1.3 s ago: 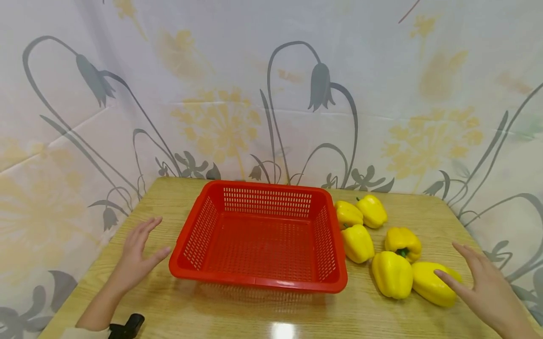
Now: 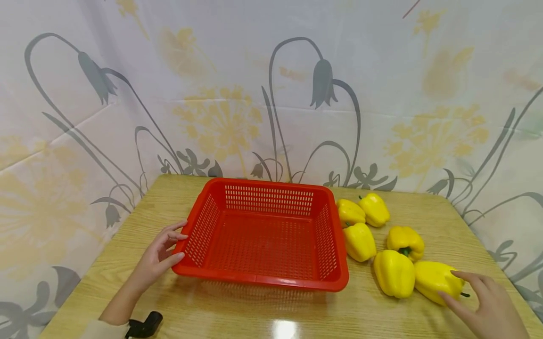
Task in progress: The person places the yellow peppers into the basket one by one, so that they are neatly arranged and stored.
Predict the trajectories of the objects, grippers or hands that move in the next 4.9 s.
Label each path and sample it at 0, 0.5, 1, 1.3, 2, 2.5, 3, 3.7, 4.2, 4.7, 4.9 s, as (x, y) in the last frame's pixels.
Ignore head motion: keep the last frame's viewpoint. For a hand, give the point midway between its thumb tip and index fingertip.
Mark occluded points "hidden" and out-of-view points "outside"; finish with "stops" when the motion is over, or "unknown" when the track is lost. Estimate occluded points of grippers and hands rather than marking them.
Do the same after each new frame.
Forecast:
yellow bell pepper: (438, 282) (438, 281) (436, 266) (437, 266) (434, 268) (438, 259) (432, 250) (414, 239) (402, 231) (379, 222) (372, 219)
right hand: (447, 281) (445, 289) (450, 265) (443, 258) (443, 259) (451, 252) (445, 245) (424, 234) (413, 223) (390, 215) (383, 212)

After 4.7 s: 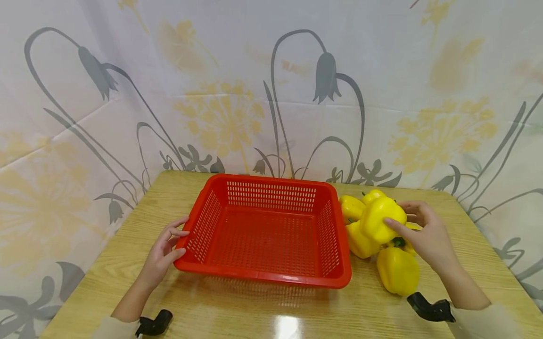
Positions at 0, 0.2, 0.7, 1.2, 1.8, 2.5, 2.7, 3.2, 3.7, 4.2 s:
yellow bell pepper: (383, 219) (375, 216) (358, 212) (343, 210) (324, 200) (287, 197) (277, 199) (250, 206) (233, 215) (230, 212)
right hand: (394, 213) (386, 209) (368, 204) (352, 200) (331, 190) (293, 188) (283, 190) (255, 196) (241, 208) (241, 208)

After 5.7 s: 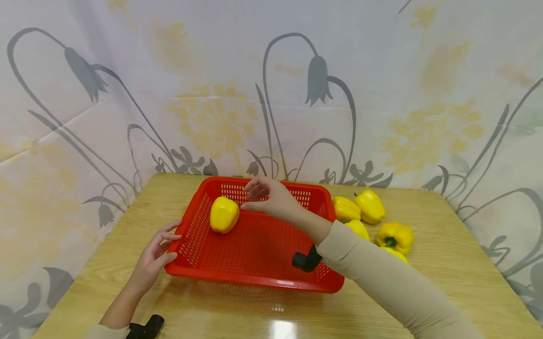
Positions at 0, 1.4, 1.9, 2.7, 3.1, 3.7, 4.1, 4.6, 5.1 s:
yellow bell pepper: (395, 257) (395, 257) (395, 257) (395, 257) (395, 257) (395, 257) (395, 269) (394, 272) (400, 263)
right hand: (247, 200) (318, 236) (336, 242) (356, 248) (367, 249) (380, 256) (377, 269) (377, 264) (381, 254)

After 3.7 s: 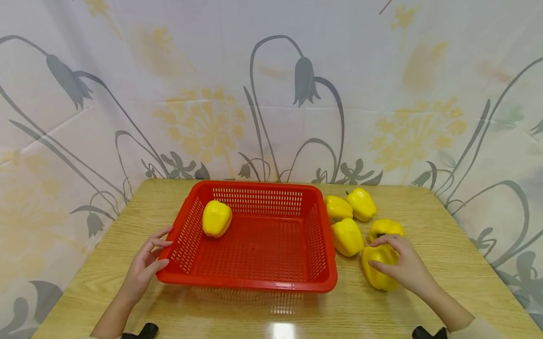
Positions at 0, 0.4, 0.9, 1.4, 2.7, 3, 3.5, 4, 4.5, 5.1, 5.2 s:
yellow bell pepper: (379, 266) (380, 266) (379, 269) (383, 259) (357, 234) (347, 230) (327, 225) (306, 218) (284, 213) (260, 213) (257, 213)
right hand: (371, 253) (370, 266) (369, 262) (372, 251) (349, 229) (339, 226) (319, 219) (296, 213) (274, 208) (252, 208) (249, 208)

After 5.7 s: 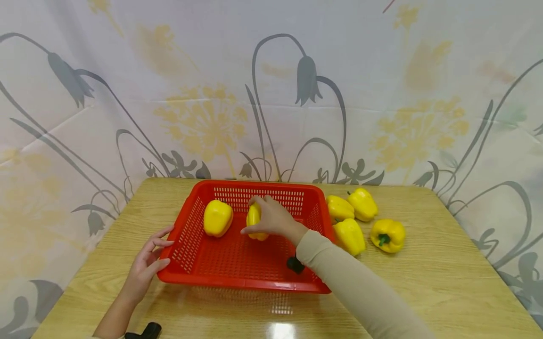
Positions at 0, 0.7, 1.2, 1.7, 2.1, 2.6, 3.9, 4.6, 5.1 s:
yellow bell pepper: (258, 220) (249, 222) stops
right hand: (249, 217) (249, 220) (243, 216) (243, 210) (246, 207) (264, 212) (332, 227) (347, 225) (348, 227)

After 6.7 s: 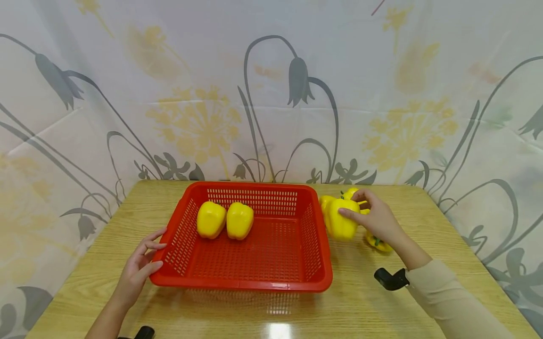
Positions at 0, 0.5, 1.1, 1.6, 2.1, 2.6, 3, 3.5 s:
yellow bell pepper: (342, 218) (338, 214) (321, 209) (306, 204) (289, 203) (274, 207) (269, 214) (267, 221)
right hand: (348, 206) (343, 201) (325, 196) (310, 192) (293, 191) (279, 196) (272, 203) (268, 210)

